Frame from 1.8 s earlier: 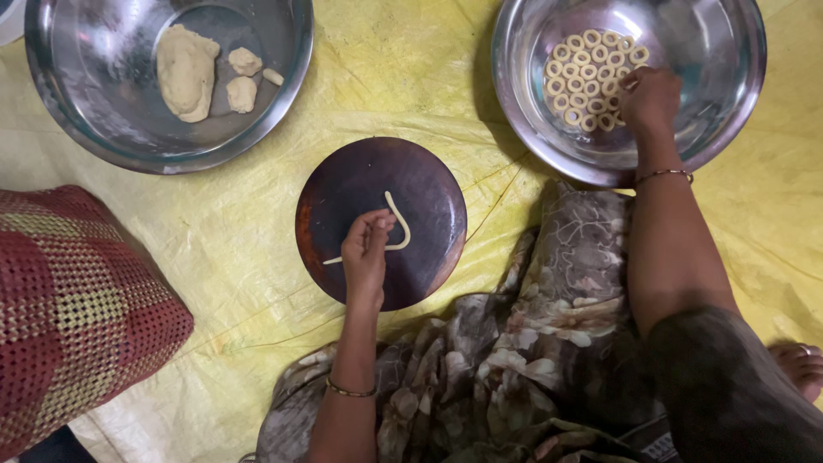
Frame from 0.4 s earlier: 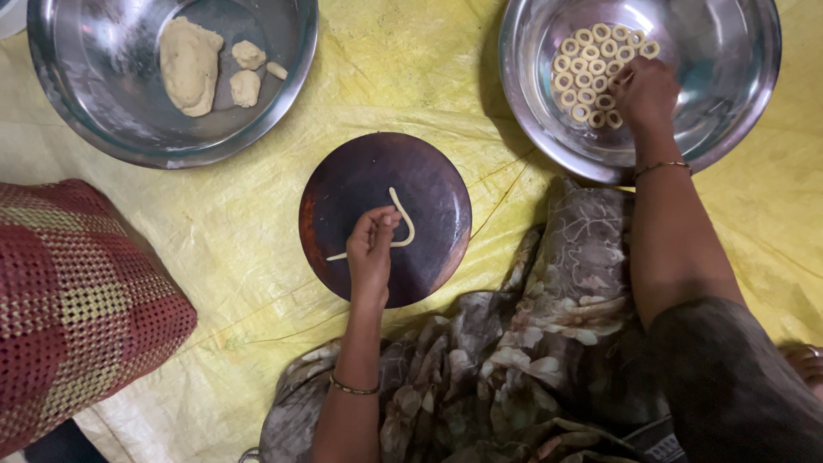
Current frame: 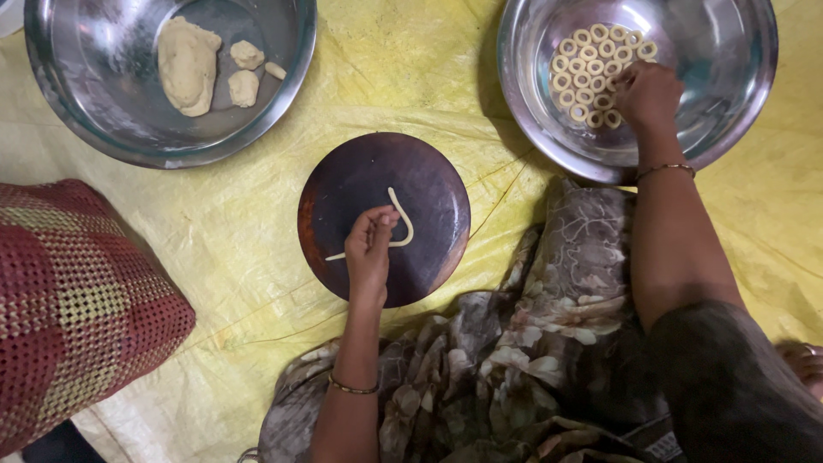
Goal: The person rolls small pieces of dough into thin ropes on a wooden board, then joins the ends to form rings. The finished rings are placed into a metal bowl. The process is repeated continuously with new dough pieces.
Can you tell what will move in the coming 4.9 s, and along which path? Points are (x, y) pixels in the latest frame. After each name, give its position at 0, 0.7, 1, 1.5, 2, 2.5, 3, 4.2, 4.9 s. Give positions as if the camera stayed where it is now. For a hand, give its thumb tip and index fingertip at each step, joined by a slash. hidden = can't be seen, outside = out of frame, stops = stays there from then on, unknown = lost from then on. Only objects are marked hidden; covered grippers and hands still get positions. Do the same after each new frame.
left hand: (387, 216)/(393, 210) (386, 215)/(391, 208) (385, 215)/(391, 209) (385, 214)/(392, 208) (386, 215)/(391, 208) (364, 212)/(371, 205) (355, 214)/(360, 208) (362, 215)/(368, 208) (363, 216)/(369, 208)
right hand: (622, 85)/(620, 83) (642, 77)/(629, 74) (633, 88)/(617, 80) (631, 91)/(616, 83) (614, 83)/(612, 79) (623, 74)/(635, 63) (596, 100)/(581, 87) (597, 92)/(590, 78) (598, 98)/(591, 87)

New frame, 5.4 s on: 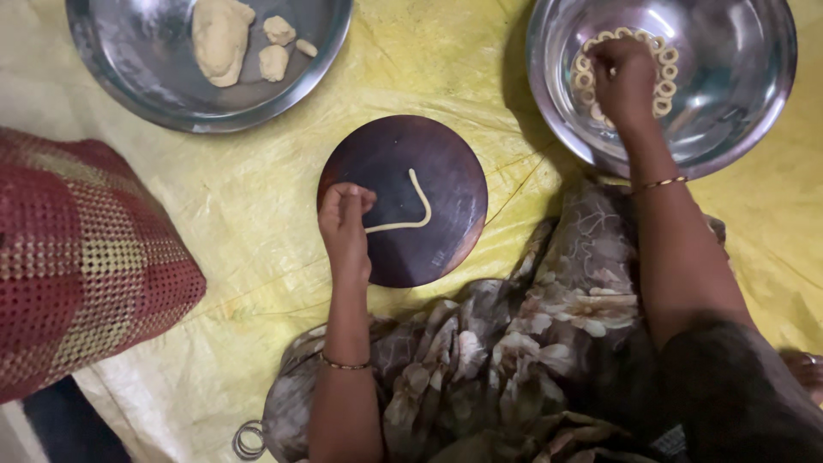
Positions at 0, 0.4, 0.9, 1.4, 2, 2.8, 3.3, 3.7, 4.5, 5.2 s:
thin dough rope: (423, 223) (423, 223) (419, 224) (418, 224) (415, 190) (384, 179) (389, 187) (394, 188) (391, 226) (390, 235)
small dough ring: hidden hidden hidden hidden hidden hidden hidden hidden (405, 209) (406, 185)
left hand: (354, 189)/(362, 192) (352, 196)/(330, 183) (380, 198)/(372, 189) (387, 198)/(382, 189) (407, 198)/(411, 191) (384, 196)/(384, 189) (383, 194)/(386, 185) (386, 200)/(391, 194) (392, 205)/(399, 207) (382, 199)/(369, 191)
right hand: (600, 60)/(593, 58) (420, 177)/(402, 169) (420, 179)/(414, 172) (430, 188)/(423, 182) (431, 172)/(426, 165) (411, 185)/(405, 177) (397, 189)/(397, 184) (395, 194)/(411, 172) (402, 204)/(395, 200) (411, 176)/(402, 175)

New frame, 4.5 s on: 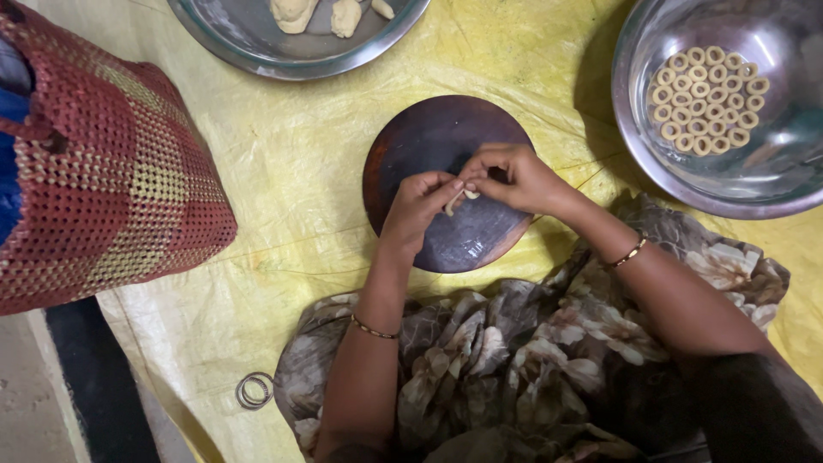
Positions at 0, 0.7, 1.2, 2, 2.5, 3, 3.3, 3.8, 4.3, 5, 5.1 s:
thin dough rope: (451, 206) (449, 215) (446, 219) (443, 225) stops
small dough ring: (472, 192) (476, 169) (473, 184) (467, 171) (451, 170) (457, 151) (468, 150) (465, 180) (472, 193) (466, 181) (466, 181)
left hand: (458, 184)/(464, 188) (449, 177)/(439, 167) (469, 182)/(465, 171) (458, 173)/(466, 173) (444, 175)/(454, 163) (426, 161)/(451, 154) (440, 163)/(466, 156) (452, 169)/(462, 169) (463, 187)/(469, 190) (456, 180)/(462, 182) (453, 179)/(461, 181)
right hand: (472, 185)/(465, 180) (483, 160)/(473, 158) (476, 174)/(472, 156) (479, 167)/(471, 136) (490, 154)/(482, 136) (484, 154)/(480, 136) (481, 156)/(480, 146) (473, 176)/(470, 173) (473, 185)/(469, 173) (479, 171)/(470, 162) (478, 177)/(465, 164)

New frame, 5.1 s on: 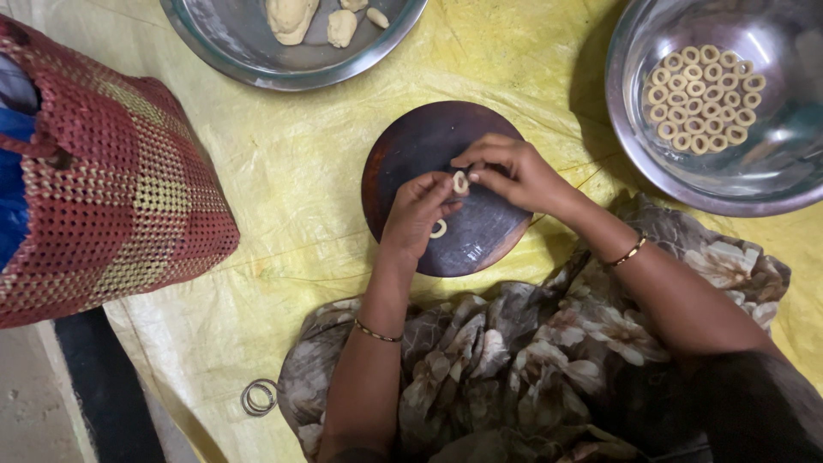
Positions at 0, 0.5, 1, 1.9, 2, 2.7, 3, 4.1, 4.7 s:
thin dough rope: (438, 229) (438, 229) (438, 229) (438, 229) (438, 229) (438, 229) (438, 229) (421, 220) (443, 188)
small dough ring: (460, 183) (459, 181) (471, 185) hidden hidden (648, 82) (638, 81) stops
left hand: (447, 181)/(455, 183) (444, 181)/(453, 181) (446, 180)/(458, 184) (449, 176)/(449, 171) (451, 177)/(450, 171) (462, 186)/(461, 181) (460, 184)/(459, 179) (401, 163)/(397, 157) (423, 197)/(436, 168)
right hand: (471, 179)/(457, 166) (470, 196)/(453, 169) (473, 188)/(462, 176) (667, 81)/(666, 74) (665, 80)/(657, 75) (661, 76)/(653, 74) (673, 75)/(662, 65) (437, 214)/(426, 200) (459, 192)/(446, 172)

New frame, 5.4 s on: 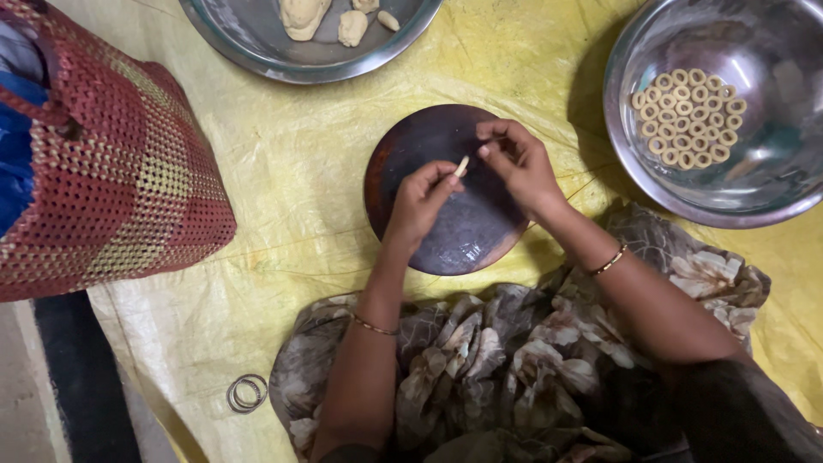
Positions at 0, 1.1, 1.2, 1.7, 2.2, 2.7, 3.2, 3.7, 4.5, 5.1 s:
thin dough rope: (462, 167) (458, 163) (450, 156) (446, 156) (456, 164) (442, 202) (446, 199) (439, 207) (443, 171) (443, 165)
small dough ring: hidden hidden hidden hidden hidden (457, 192) (458, 186) (458, 187) (456, 173) (446, 177)
left hand: (457, 178)/(462, 173) (444, 184)/(445, 182) (440, 179)/(442, 177) (435, 170)/(442, 165) (448, 177)/(454, 169) (444, 181)/(453, 192) (448, 183)/(455, 190) (449, 182)/(452, 186) (435, 170)/(437, 158) (442, 172)/(436, 170)
right hand: (481, 152)/(479, 129) (483, 155)/(482, 152) (479, 167)/(475, 156) (459, 182)/(458, 170) (455, 178)/(468, 175) (458, 179)/(473, 169) (461, 188)/(447, 181) (457, 179)/(452, 175) (462, 166)/(460, 142) (466, 165)/(465, 140)

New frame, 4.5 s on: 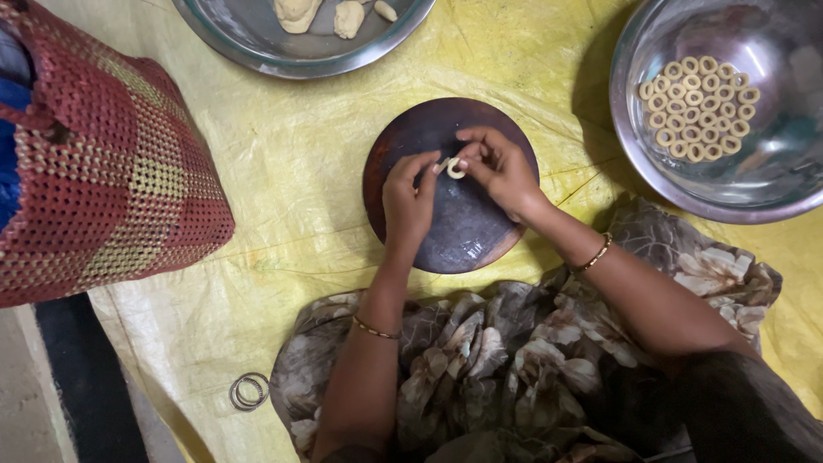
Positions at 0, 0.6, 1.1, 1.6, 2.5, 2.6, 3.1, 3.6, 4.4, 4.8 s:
small dough ring: (455, 168) (445, 174) (426, 158) (433, 159) (421, 154) (425, 150) (454, 150) (449, 176) stops
left hand: (434, 166)/(436, 154) (441, 169)/(435, 167) (420, 164)/(424, 162) (423, 162)/(428, 161) (425, 169)/(424, 156) (425, 167)/(426, 154) (439, 162)/(440, 151) (440, 173)/(442, 167) (448, 174)/(454, 172) (441, 172)/(450, 173)
right hand: (461, 162)/(459, 138) (466, 160)/(464, 135) (466, 156)/(462, 141) (465, 156)/(460, 147) (462, 158)/(455, 148) (459, 158)/(454, 147) (464, 155)/(464, 145) (454, 176)/(450, 167) (464, 172)/(457, 152) (459, 170)/(450, 157)

